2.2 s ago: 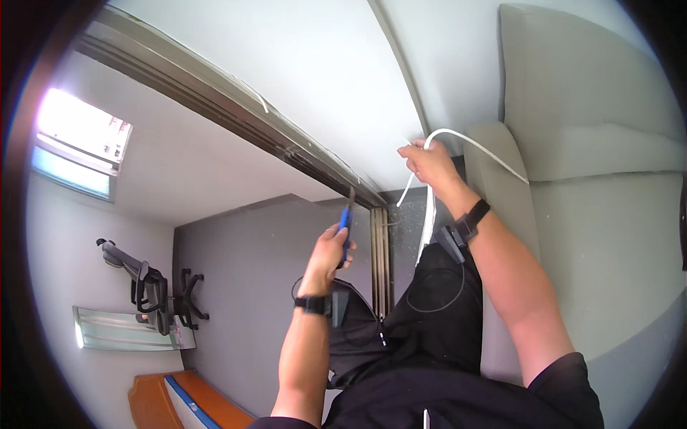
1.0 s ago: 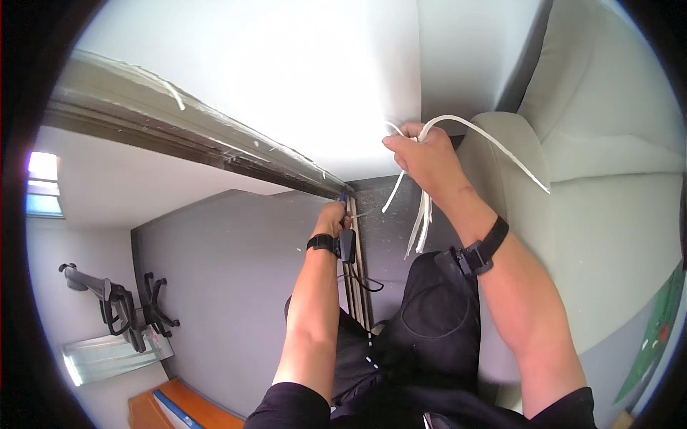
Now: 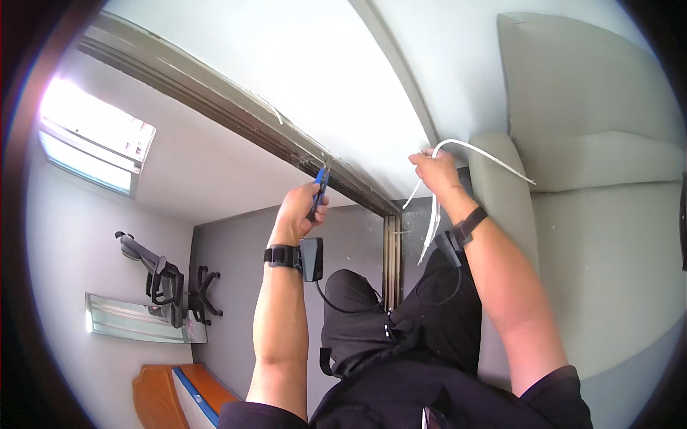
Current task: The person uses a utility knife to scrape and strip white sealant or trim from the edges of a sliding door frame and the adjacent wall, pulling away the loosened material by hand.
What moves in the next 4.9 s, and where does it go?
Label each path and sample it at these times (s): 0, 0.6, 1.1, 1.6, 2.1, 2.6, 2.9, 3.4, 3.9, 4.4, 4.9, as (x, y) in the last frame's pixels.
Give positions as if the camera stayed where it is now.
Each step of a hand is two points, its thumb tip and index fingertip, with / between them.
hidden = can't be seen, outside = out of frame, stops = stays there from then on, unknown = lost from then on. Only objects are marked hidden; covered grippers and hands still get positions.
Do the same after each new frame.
blue utility knife: (320, 188) (252, 157) (203, 178) (269, 248) (277, 254) (290, 259) (291, 261) (294, 262) (296, 265) (297, 266) (363, 231)
bunch of white sealant strips: (436, 184) (434, 183) (409, 171) (313, 140) (408, 158) (341, 149) (378, 182) (383, 201) (355, 191) (383, 204) (401, 229)
left hand: (316, 183)/(319, 188) (246, 154)/(251, 156) (198, 187)/(207, 172) (268, 262)/(273, 247) (277, 265)/(282, 253) (290, 270)/(294, 260) (289, 271)/(293, 261) (293, 273)/(298, 265) (295, 275)/(301, 267) (297, 276)/(302, 267) (361, 240)/(369, 233)
right hand: (411, 157)/(414, 161) (411, 156)/(414, 163) (371, 155)/(378, 157) (291, 114)/(299, 121) (401, 121)/(398, 122) (331, 150)/(336, 142) (373, 198)/(380, 193) (370, 177)/(370, 180) (347, 154)/(350, 159) (367, 181)/(373, 183) (390, 204)/(390, 208)

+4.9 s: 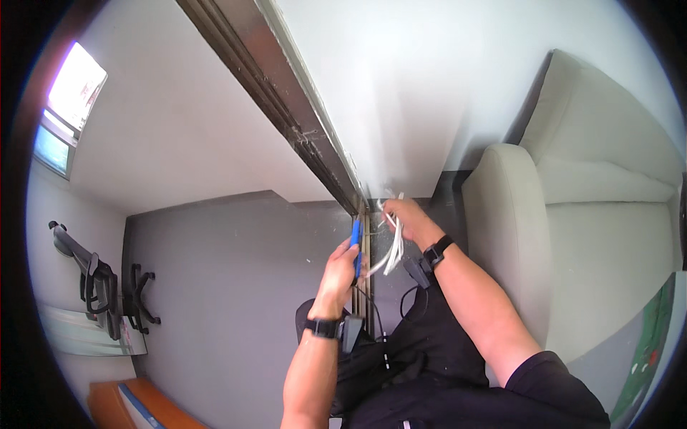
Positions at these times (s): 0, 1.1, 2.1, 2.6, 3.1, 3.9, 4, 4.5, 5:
blue utility knife: (356, 236) (355, 183) (347, 179) (345, 183) (345, 180) (321, 254) (318, 260) (313, 267) (317, 266)
bunch of white sealant strips: (396, 234) (376, 214) (366, 213) (365, 213) (361, 215) (362, 201) (357, 199) (359, 167) (360, 178)
left hand: (355, 246)/(361, 237) (360, 190)/(368, 193) (349, 190)/(358, 188) (348, 197)/(358, 189) (346, 194)/(355, 190) (317, 275)/(315, 250) (315, 283)/(310, 257) (313, 290)/(307, 264) (316, 288)/(313, 264)
right hand: (384, 205)/(383, 209) (356, 184)/(358, 196) (345, 180)/(344, 193) (345, 181)/(341, 194) (343, 183)/(340, 195) (358, 168)/(360, 173) (354, 165)/(355, 172) (347, 158)/(358, 166) (346, 152)/(358, 162)

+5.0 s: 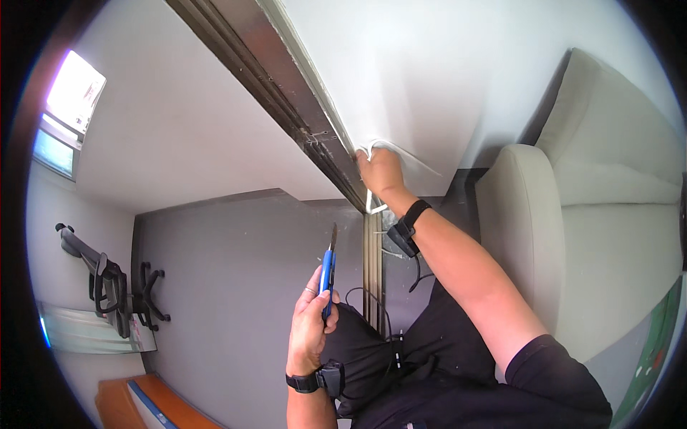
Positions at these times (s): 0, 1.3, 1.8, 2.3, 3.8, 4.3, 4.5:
blue utility knife: (327, 270) (325, 277) (323, 281) (328, 284) (364, 206) (362, 188) (360, 188)
bunch of white sealant strips: (370, 178) (382, 208) (369, 198) (355, 193) (389, 221) (378, 198) (377, 197)
left hand: (326, 293)/(323, 267) (325, 299)/(320, 273) (323, 302)/(318, 277) (326, 305)/(322, 280) (378, 225)/(369, 219) (381, 208)/(356, 193) (381, 207)/(356, 193)
right hand: (356, 152)/(368, 161) (377, 176)/(379, 180) (367, 166)/(369, 168) (366, 160)/(366, 164) (362, 208)/(371, 218) (358, 195)/(371, 204) (357, 193)/(371, 202)

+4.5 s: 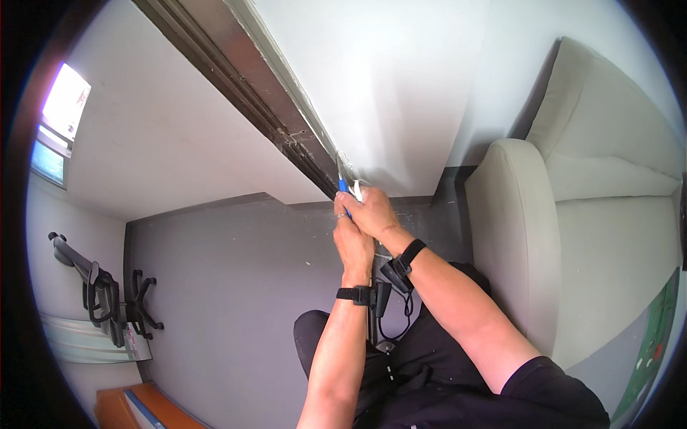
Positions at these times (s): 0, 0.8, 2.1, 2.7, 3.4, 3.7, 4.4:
blue utility knife: (343, 190) (347, 188) (364, 210) (345, 250) (342, 254) stops
bunch of white sealant strips: (362, 198) (364, 195) (377, 211) (355, 183) (345, 198) (342, 195) (341, 192)
left hand: (365, 209)/(340, 196) (370, 204)/(344, 195) (373, 226)/(355, 215) (352, 259)/(342, 254) stops
right hand: (340, 196)/(355, 205) (343, 191)/(356, 195) (356, 213)/(364, 222) (345, 162)/(353, 171) (347, 159)/(351, 165) stops

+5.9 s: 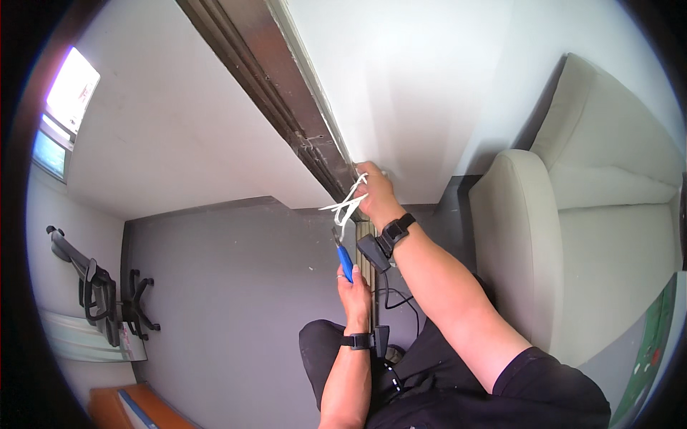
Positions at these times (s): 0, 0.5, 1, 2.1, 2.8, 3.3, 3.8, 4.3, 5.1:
blue utility knife: (345, 260) (344, 262) (344, 261) (348, 256) (330, 256) (292, 178) (290, 175) (291, 179) (296, 294)
bunch of white sealant strips: (352, 198) (354, 201) (351, 204) (356, 199) (352, 204) (353, 191) (364, 210) (379, 245) (379, 250)
left hand: (355, 266)/(352, 264) (355, 267)/(353, 266) (356, 267)/(353, 265) (359, 263)/(356, 259) (342, 256)/(343, 261) (324, 169)/(324, 178) (326, 167)/(322, 172) (322, 170)/(318, 176) (316, 296)/(322, 302)
right hand: (360, 163)/(365, 170) (357, 164)/(364, 171) (363, 165)/(367, 174) (357, 165)/(364, 169) (360, 160)/(364, 169) (361, 162)/(359, 167) (368, 175)/(367, 181) (373, 214)/(378, 219) (373, 236)/(375, 241)

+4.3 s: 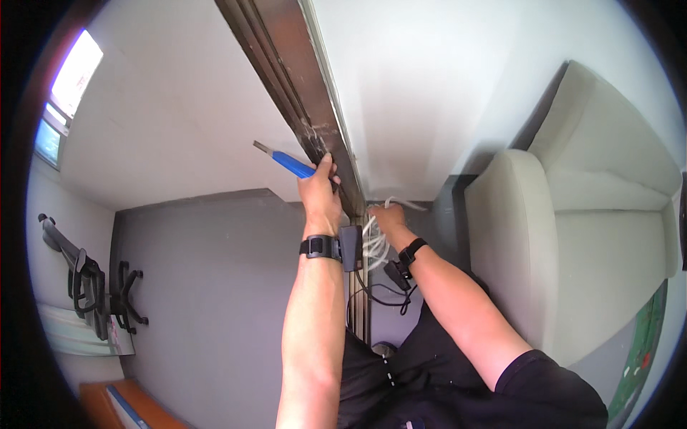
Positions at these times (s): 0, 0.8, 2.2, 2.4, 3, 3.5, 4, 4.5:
blue utility knife: (291, 164) (293, 282) (277, 301) (277, 299) (276, 298) (291, 286) (324, 337) (329, 383)
bunch of white sealant strips: (376, 236) (374, 242) (393, 255) (390, 250) (388, 258) (382, 274) (432, 329) outside
left hand: (323, 156)/(319, 162) (313, 285)/(319, 291) (295, 307)/(294, 313) (296, 306)/(294, 312) (294, 305)/(294, 313) (310, 294)/(311, 303) (341, 344)/(338, 352) (354, 396)/(349, 403)
right hand: (371, 205)/(375, 210) (369, 227)/(370, 232) (381, 259)/(377, 248) (383, 256)/(381, 250) (388, 262)/(387, 263) (387, 284)/(383, 284) (422, 316)/(426, 324) outside

